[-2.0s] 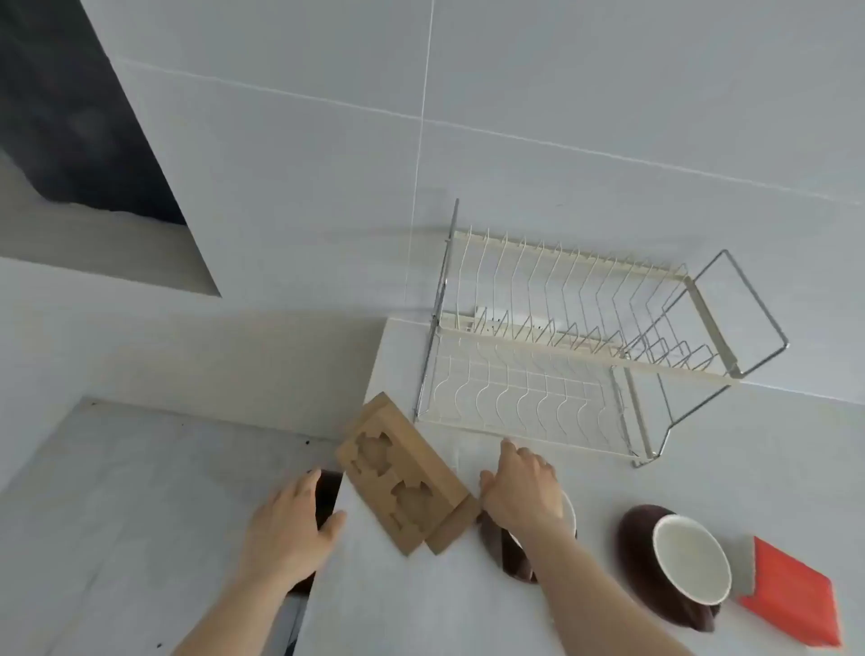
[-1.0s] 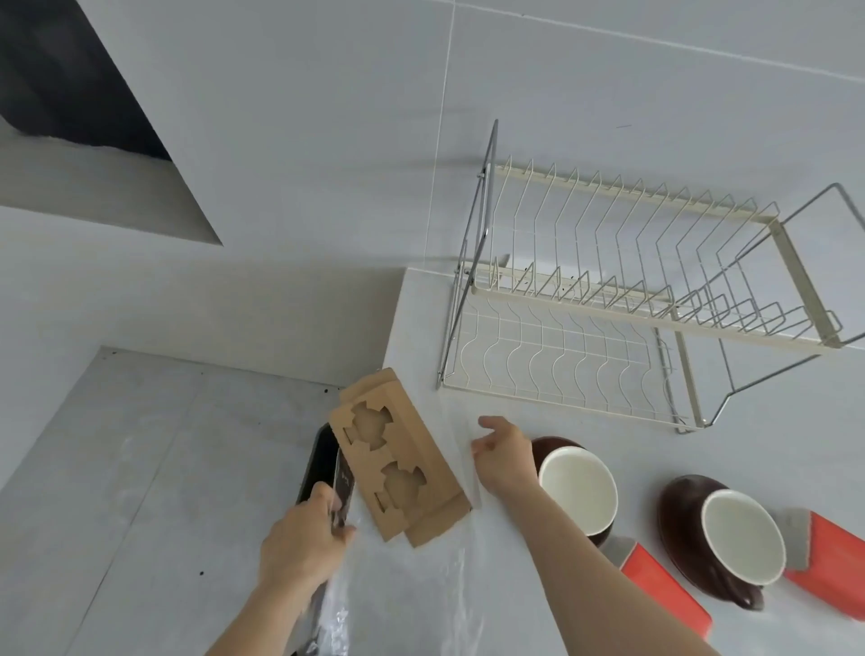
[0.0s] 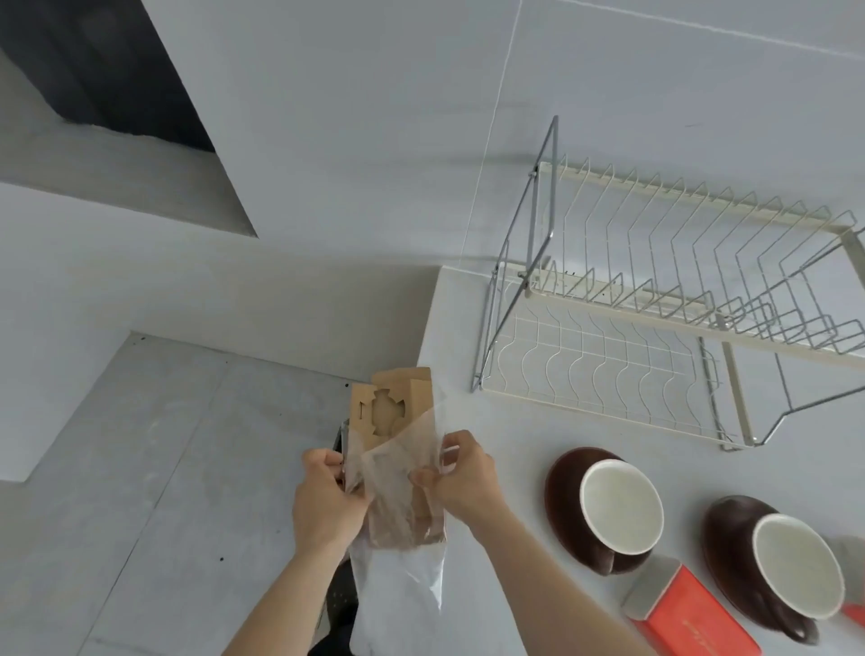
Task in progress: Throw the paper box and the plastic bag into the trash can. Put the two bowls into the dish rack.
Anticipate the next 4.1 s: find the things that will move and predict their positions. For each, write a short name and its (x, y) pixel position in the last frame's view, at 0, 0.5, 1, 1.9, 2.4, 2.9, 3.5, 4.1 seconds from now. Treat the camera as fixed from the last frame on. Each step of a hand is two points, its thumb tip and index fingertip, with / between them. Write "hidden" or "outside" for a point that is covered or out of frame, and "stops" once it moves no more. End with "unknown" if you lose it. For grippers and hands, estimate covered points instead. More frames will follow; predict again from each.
brown cardboard box: (397, 453) (326, 398) (328, 452) (362, 464) (359, 468) (359, 468) hidden hidden
clear plastic bag: (397, 548) (313, 503) (313, 519) (353, 501) (340, 473) hidden hidden hidden
left hand: (377, 477)/(340, 464) (298, 438)/(289, 437) (314, 473)/(294, 463) (346, 470)/(348, 482) (331, 458)/(326, 445) (291, 415)/(282, 408) (402, 386)/(381, 329) (601, 467)/(534, 385)
right hand: (413, 473)/(440, 447) (324, 444)/(359, 414) (325, 470)/(342, 467) (364, 469)/(369, 464) (351, 458)/(367, 437) (315, 423)/(344, 388) (444, 401)/(513, 355) (644, 489)/(693, 441)

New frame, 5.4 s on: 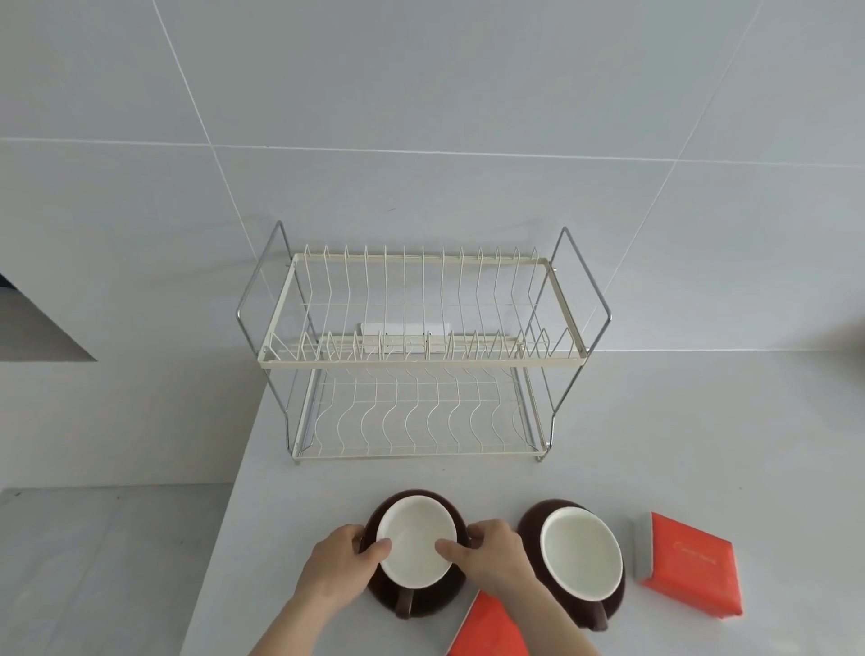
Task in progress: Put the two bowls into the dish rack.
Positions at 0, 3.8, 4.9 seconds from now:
brown and white bowl with saucer: (415, 549) (367, 360) (367, 362)
left hand: (388, 543)/(379, 538) (350, 351)/(341, 355) (455, 498)/(432, 446)
right hand: (439, 543)/(462, 561) (388, 346)/(415, 354) (512, 495)/(529, 454)

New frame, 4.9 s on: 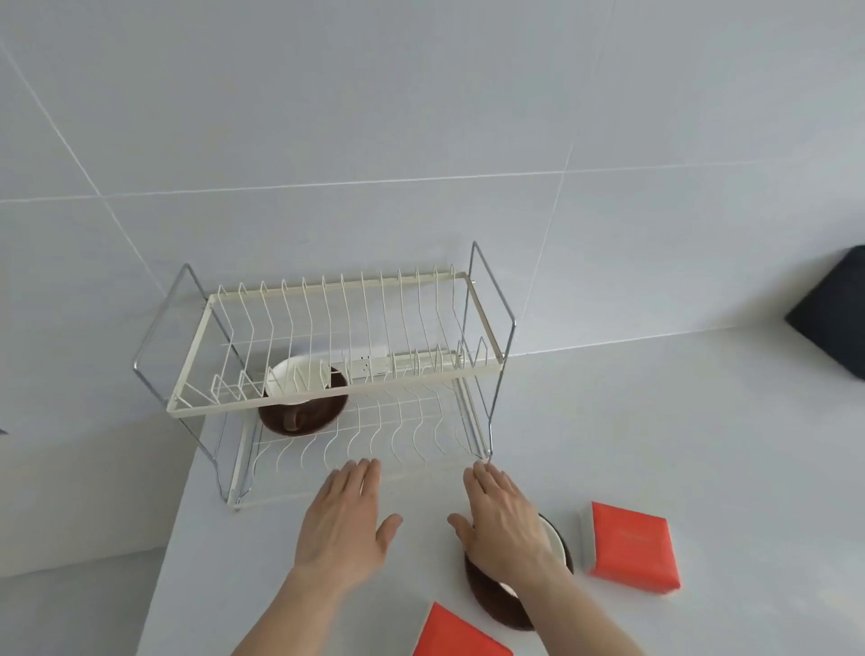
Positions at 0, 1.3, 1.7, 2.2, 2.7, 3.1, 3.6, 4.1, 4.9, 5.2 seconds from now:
brown and white bowl with saucer: (519, 575) (522, 561) (490, 530) (416, 466) (397, 406) (399, 375) stops
left hand: (395, 521)/(370, 471) (496, 555)/(477, 545) (464, 527)/(447, 512) (386, 468)/(384, 474) (371, 404)/(367, 424) (377, 366)/(372, 395) (376, 374)/(372, 394) (380, 382)/(361, 345) (384, 371)/(356, 352) (381, 409)/(352, 376)
right hand: (451, 509)/(466, 464) (551, 553)/(557, 559) (522, 520)/(525, 532) (442, 449)/(451, 467) (427, 392)/(424, 395) (418, 362)/(425, 380) (421, 364)/(427, 378) (419, 371)/(434, 343) (419, 359)/(435, 345) (420, 406)/(430, 359)

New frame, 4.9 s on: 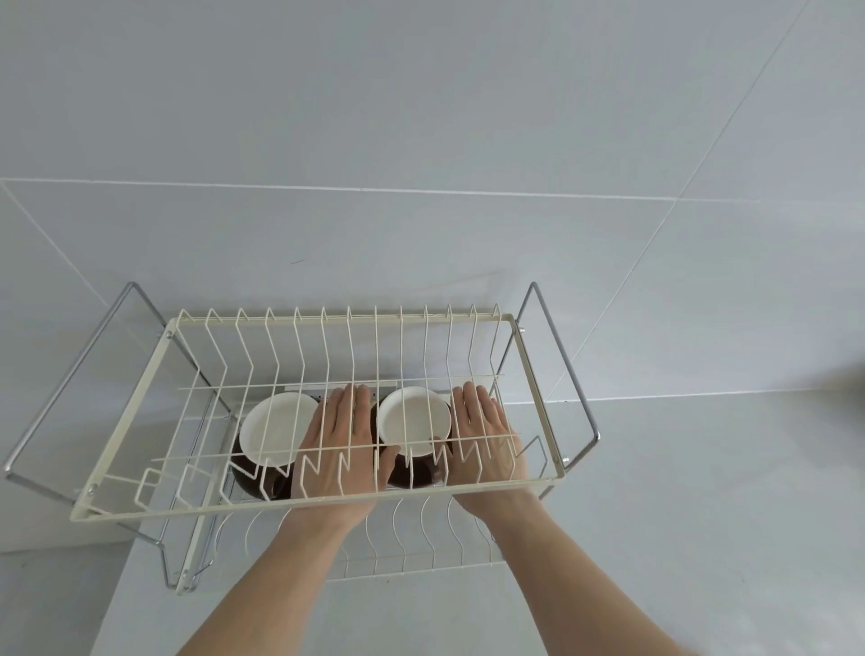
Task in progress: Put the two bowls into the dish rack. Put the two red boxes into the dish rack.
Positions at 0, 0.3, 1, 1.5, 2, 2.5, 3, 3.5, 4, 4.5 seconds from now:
red box: outside outside outside outside outside outside outside (355, 633) (331, 532) (259, 412)
red box: outside outside outside outside outside outside outside (507, 621) (517, 549) (474, 440)
left hand: (392, 435)/(358, 400) (384, 491)/(351, 437) outside/(378, 567) outside outside outside outside outside/(373, 614) outside/(342, 513) (235, 563)/(241, 349)
right hand: (439, 425)/(460, 398) (435, 490)/(454, 428) (489, 632)/(516, 556) outside outside outside outside outside/(510, 594) outside/(533, 526) (486, 576)/(491, 433)

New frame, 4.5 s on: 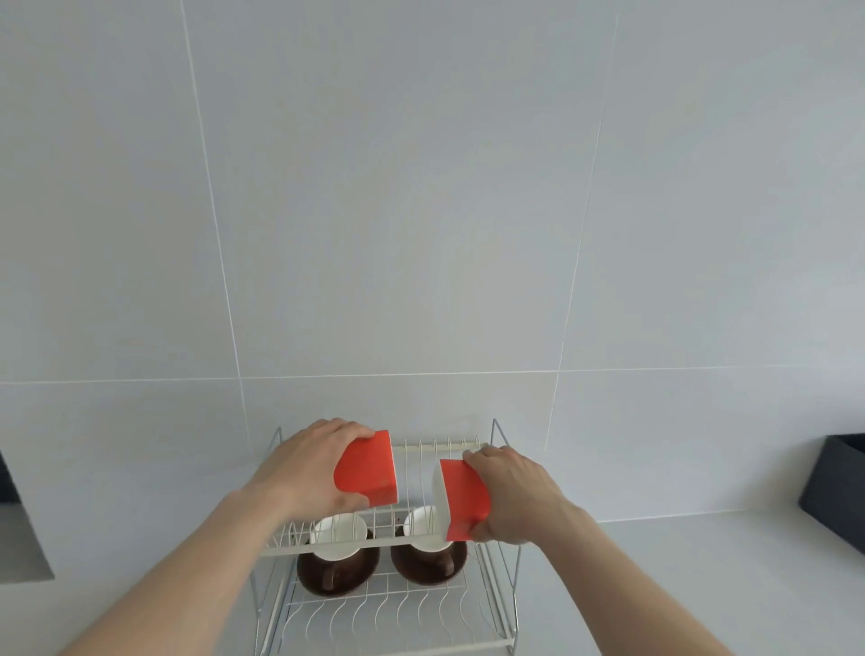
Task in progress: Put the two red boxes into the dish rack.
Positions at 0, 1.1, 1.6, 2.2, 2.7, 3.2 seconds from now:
red box: (365, 469) (348, 481) (351, 493) stops
red box: (466, 499) (432, 479) stops
left hand: (375, 501)/(376, 425) (355, 498)/(357, 443) (356, 508)/(359, 454) (348, 507)/(351, 458) stops
right hand: (471, 529)/(468, 466) (437, 501)/(435, 460) (429, 498)/(427, 465) (435, 497)/(429, 459) stops

